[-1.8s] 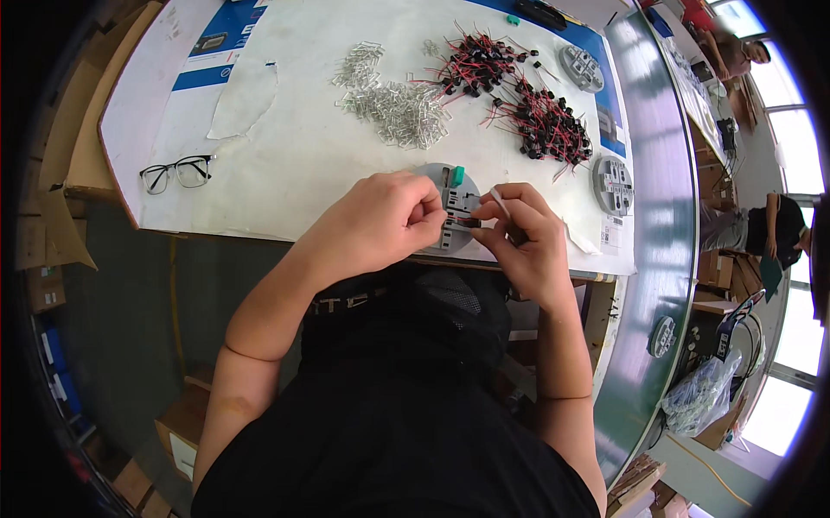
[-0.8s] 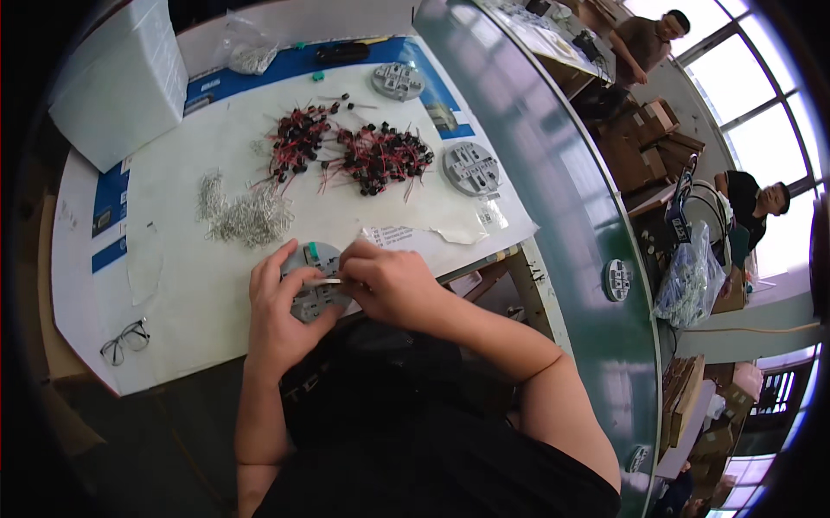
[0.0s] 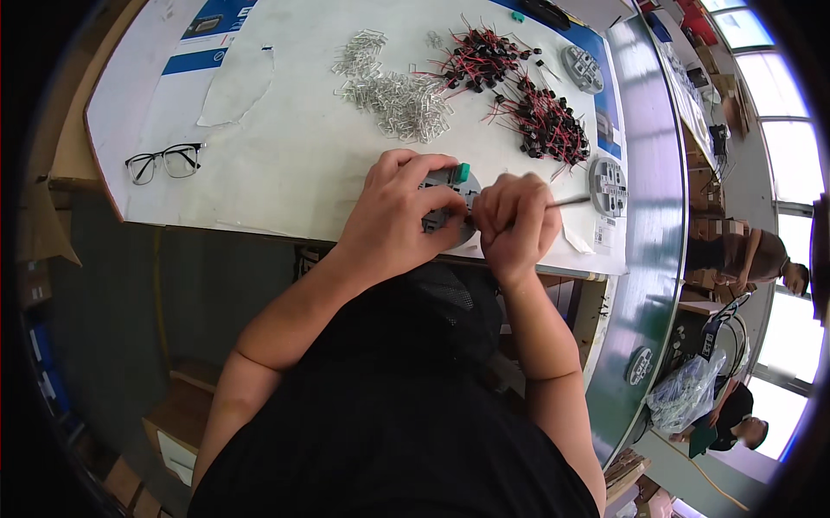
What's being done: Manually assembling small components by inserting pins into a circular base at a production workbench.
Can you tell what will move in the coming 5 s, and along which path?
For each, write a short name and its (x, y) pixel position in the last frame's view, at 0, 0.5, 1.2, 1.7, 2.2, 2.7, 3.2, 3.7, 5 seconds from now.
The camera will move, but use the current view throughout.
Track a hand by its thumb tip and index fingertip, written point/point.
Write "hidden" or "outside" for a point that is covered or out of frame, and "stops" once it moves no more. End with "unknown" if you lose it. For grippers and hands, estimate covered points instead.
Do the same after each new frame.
round gray plastic base: (449, 208) (508, 219) (483, 198) (471, 191) (468, 194) (461, 191) (458, 192) (508, 203) (670, 234)
flat-head screwdriver: (547, 205) (618, 200) (475, 210) (464, 204) (461, 203) (453, 197) (454, 205) (446, 256) (613, 303)
small green terminal block: (460, 172) (467, 195) (475, 229) hidden hidden hidden hidden hidden (485, 214)
left hand: (449, 222)/(452, 210) (470, 244)/(503, 160) (444, 249)/(444, 141) (445, 254)/(440, 152) (449, 252)/(440, 154) (452, 249)/(440, 151) (449, 250)/(435, 153) (407, 200)/(418, 177) (477, 222)/(498, 160)
right hand: (547, 187)/(507, 217) (651, 185)/(599, 200) (478, 214)/(501, 227) (464, 211)/(487, 223) (461, 211)/(481, 221) (461, 204)/(482, 213) (461, 212)/(487, 218) (449, 235)/(472, 203) (611, 243)/(633, 223)

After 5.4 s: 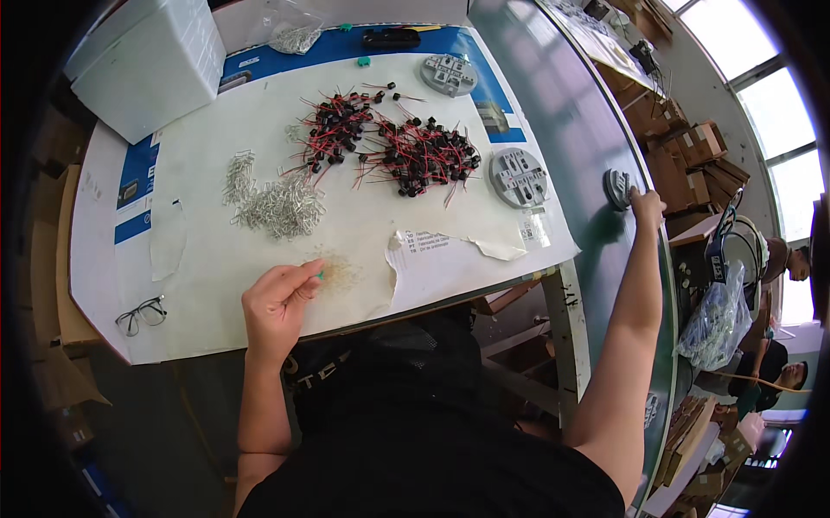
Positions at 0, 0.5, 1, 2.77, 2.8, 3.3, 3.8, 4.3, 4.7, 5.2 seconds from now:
round gray plastic base: (617, 189) (517, 299) stops
round gray plastic base: (519, 177) (519, 177) (342, 260) (350, 269) stops
flat-head screwdriver: (546, 239) (550, 193) (413, 242) (405, 266) (400, 266) (395, 279) (397, 280) (413, 259) (343, 159) (360, 149)
small green terminal block: (320, 275) (312, 282) (320, 239) hidden hidden (328, 230) (325, 231) (326, 232) (326, 241) (325, 227)
left hand: (314, 280)/(314, 264) (319, 288)/(313, 268) (355, 301)/(331, 243) (351, 281)/(344, 273) (350, 282)/(344, 271) (357, 285)/(339, 234) (359, 287)/(337, 233) (360, 288)/(336, 234) (367, 298)/(335, 242) (372, 305)/(335, 227)
right hand: (635, 173)/(643, 182) (546, 207)/(550, 198) (403, 247)/(394, 230) (395, 272)/(391, 260) (394, 273)/(391, 261) (396, 278)/(391, 271) (396, 263)/(394, 262) (388, 238)/(382, 271) (332, 183)/(337, 169) (345, 191)/(353, 180)

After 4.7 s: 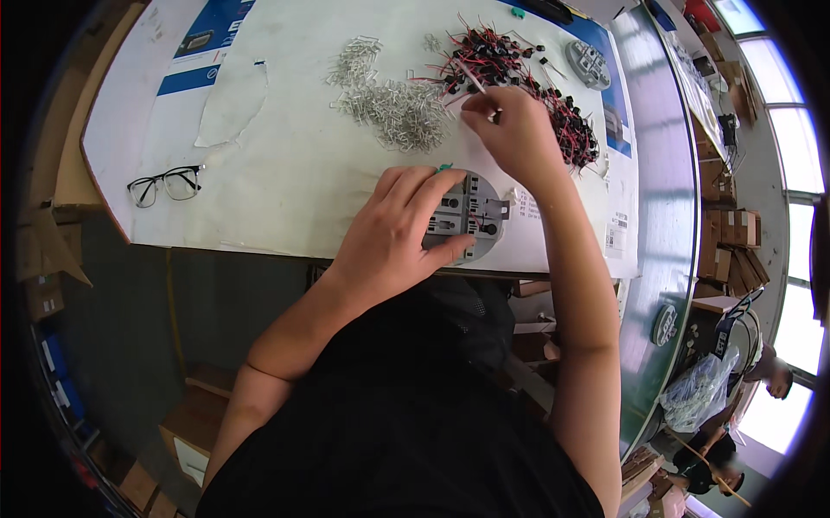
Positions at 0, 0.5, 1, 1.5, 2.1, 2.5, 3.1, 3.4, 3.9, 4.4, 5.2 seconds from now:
round gray plastic base: (462, 218) (461, 213) (467, 213) (465, 212) (465, 213) (465, 213) (460, 221) (493, 215) (465, 204) stops
flat-head screwdriver: (485, 96) (510, 95) (506, 145) (506, 149) (535, 158) (534, 156) (552, 168) (588, 170) (505, 217) (483, 214) (469, 205)
small green terminal block: (445, 168) (451, 154) (454, 157) (452, 154) (456, 163) (473, 171) (470, 184) (483, 167) (491, 224) hidden hidden
left hand: (461, 244)/(460, 174) (463, 254)/(469, 159) (462, 253)/(468, 160) (462, 256)/(468, 159) (459, 183)/(462, 145) (471, 182)/(471, 164) (480, 213)/(472, 165) (479, 261)/(513, 180) (449, 257)/(447, 153) (453, 255)/(447, 159) (456, 255)/(447, 159)
right hand: (465, 113)/(471, 102) (478, 127)/(485, 120) (482, 170)/(496, 158) (481, 177)/(492, 176) (511, 155)/(503, 166) (509, 159)/(502, 168) (551, 147)/(520, 160) (614, 156)/(570, 148) (514, 217)/(521, 224) (487, 222)/(504, 232) (485, 221)/(494, 225)

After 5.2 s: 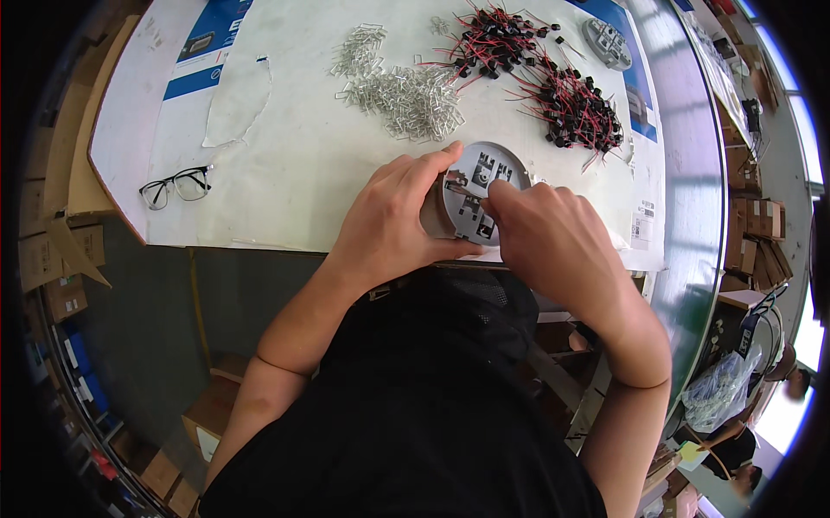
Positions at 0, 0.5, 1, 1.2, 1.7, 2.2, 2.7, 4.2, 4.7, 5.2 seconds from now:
round gray plastic base: (484, 193) (481, 195) (484, 196) (484, 200) (490, 190) (614, 159) (690, 190) (715, 264) stops
round gray plastic base: (607, 44) (607, 44) (607, 44) (607, 44) (607, 44) (607, 44) (607, 44) (481, 205) stops
flat-head screwdriver: (485, 196) (487, 197) (491, 198) (492, 197) hidden hidden hidden (565, 27) (621, 172) (576, 232)
small green terminal block: hidden hidden hidden hidden hidden hidden (423, 183) hidden (459, 156) (477, 214)
black component with red wires: hidden hidden hidden hidden hidden hidden hidden (563, 36) (565, 170) (521, 226)
left hand: (472, 248)/(460, 147) (474, 250)/(458, 149) (473, 249)/(458, 145) (475, 250)/(457, 145) (454, 235)/(453, 144) (438, 178)/(454, 157) (430, 195)/(433, 170) (471, 246)/(470, 170) (454, 175)/(453, 148) (502, 232)/(494, 221)
right hand: (502, 212)/(512, 216) (512, 211)/(512, 213) (507, 209)/(516, 212) (510, 207)/(515, 212) (515, 210)/(523, 208) (581, 178)/(618, 154) (710, 189)/(715, 202) (554, 46)/(564, 41) (565, 174)/(558, 148) (516, 232)/(523, 209)

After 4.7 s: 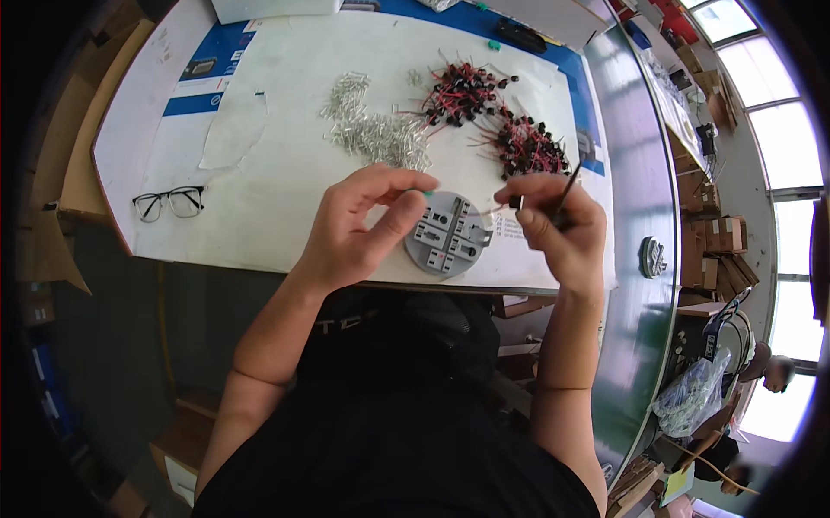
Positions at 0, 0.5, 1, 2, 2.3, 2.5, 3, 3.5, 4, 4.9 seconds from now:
flat-head screwdriver: (563, 201) (526, 253) (482, 252) (470, 257) (474, 257) (562, 249) (523, 221) (442, 146) (447, 146) (472, 183)
small green terminal block: (428, 193) (443, 241) (443, 230) (442, 214) (446, 215) (439, 215) (421, 216) (401, 217) (372, 204) (424, 221)
black component with red wires: (515, 202) (479, 249) hidden hidden hidden (472, 255) stops
left hand: (424, 208)/(423, 187) (463, 254)/(457, 246) (439, 244)/(430, 241) (452, 247)/(450, 204) (454, 250)/(452, 203) (453, 250)/(452, 202) (455, 249)/(452, 204) (417, 236)/(410, 206) (379, 212)/(381, 191) (425, 234)/(431, 208)
right hand: (516, 206)/(509, 185) (476, 257)/(480, 237) (474, 258)/(476, 246) (481, 260)/(473, 250) (484, 252)/(477, 254) (548, 226)/(522, 255) (501, 194)/(490, 230) (432, 169)/(440, 161) (445, 168)/(450, 160) (460, 206)/(467, 196)

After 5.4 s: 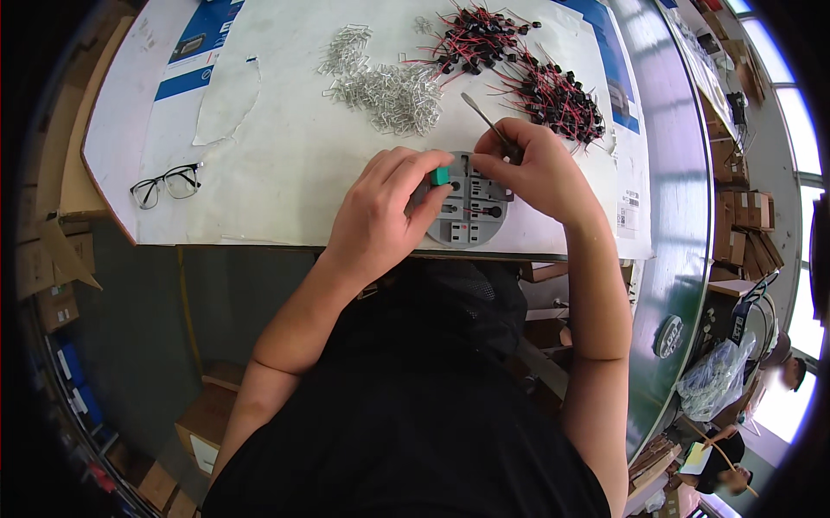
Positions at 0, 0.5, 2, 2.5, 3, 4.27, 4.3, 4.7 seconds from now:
round gray plastic base: (463, 199) (463, 202) (506, 199) (469, 190) stops
flat-head screwdriver: (498, 132) (504, 133) (590, 136) (484, 197) (477, 199) (466, 192) (465, 192) (470, 197)
small green terminal block: (440, 175) (434, 175) (495, 163) (494, 211) hidden hidden hidden hidden
left hand: (442, 191)/(445, 161) (434, 187)/(444, 159) (486, 246)/(522, 161) (458, 244)/(443, 136) (463, 248)/(440, 143) stops
right hand: (478, 160)/(485, 157) (476, 165)/(482, 162) (597, 121)/(560, 138) (498, 198)/(523, 208) (482, 201)/(508, 217) (474, 196)/(501, 210) (474, 196)/(501, 210) (481, 198)/(503, 213)

